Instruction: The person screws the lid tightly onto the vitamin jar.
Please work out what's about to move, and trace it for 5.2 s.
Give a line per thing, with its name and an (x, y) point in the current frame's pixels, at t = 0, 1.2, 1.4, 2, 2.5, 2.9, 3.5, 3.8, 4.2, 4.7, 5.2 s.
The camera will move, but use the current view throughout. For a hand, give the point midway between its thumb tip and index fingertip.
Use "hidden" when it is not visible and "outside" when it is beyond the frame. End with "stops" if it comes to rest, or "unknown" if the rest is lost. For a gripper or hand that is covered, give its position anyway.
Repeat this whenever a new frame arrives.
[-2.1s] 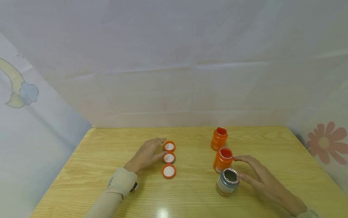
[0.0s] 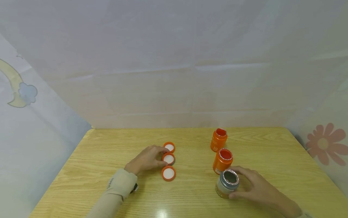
gray vitamin jar: (227, 184) (226, 184) (226, 184) (226, 184) (225, 184) (224, 184) (223, 183) (220, 184) (217, 184) (215, 184) (213, 184)
right hand: (231, 184) (230, 184) (230, 184) (230, 185) (228, 185) (228, 185) (226, 184) (222, 184) (220, 185) (218, 184) (216, 185)

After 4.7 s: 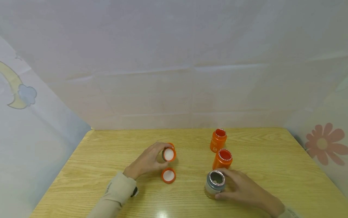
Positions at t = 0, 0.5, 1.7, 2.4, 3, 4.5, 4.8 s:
gray vitamin jar: (215, 185) (212, 185) (207, 185) (207, 184) (206, 183) stops
gray lid with orange inner rim: (169, 154) (169, 154) (171, 156) (172, 156) (173, 157) (177, 160) (178, 160)
left hand: (174, 156) (175, 156) (176, 159) (178, 159) (180, 160) (183, 163) (184, 163)
right hand: (218, 185) (215, 185) (210, 185) (210, 184) (209, 184) stops

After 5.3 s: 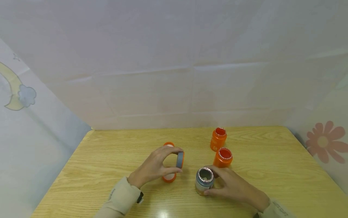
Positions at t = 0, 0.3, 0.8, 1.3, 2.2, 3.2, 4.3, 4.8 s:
gray lid with orange inner rim: (180, 160) (181, 160) (182, 161) (185, 162) (188, 164) (192, 170) (195, 172) (198, 174)
left hand: (185, 163) (186, 162) (187, 164) (191, 165) (194, 168) (199, 173) (202, 176) (205, 177)
right hand: (207, 182) (207, 182) (206, 183) (204, 182) (202, 182) stops

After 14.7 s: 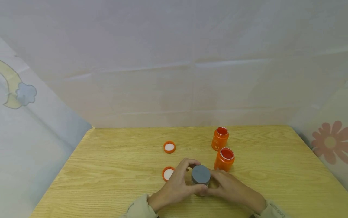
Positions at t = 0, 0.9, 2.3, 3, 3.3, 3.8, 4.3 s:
gray vitamin jar: (201, 186) (201, 186) (190, 177) (171, 166) (163, 161) (152, 157) (142, 154)
gray lid with orange inner rim: (201, 174) (201, 175) (190, 165) (169, 153) (160, 150) (148, 146) (138, 144)
left hand: (208, 176) (209, 176) (197, 165) (175, 152) (166, 148) (152, 145) (142, 142)
right hand: (203, 183) (202, 185) (212, 180) (220, 180) (223, 180) (225, 180) (229, 180)

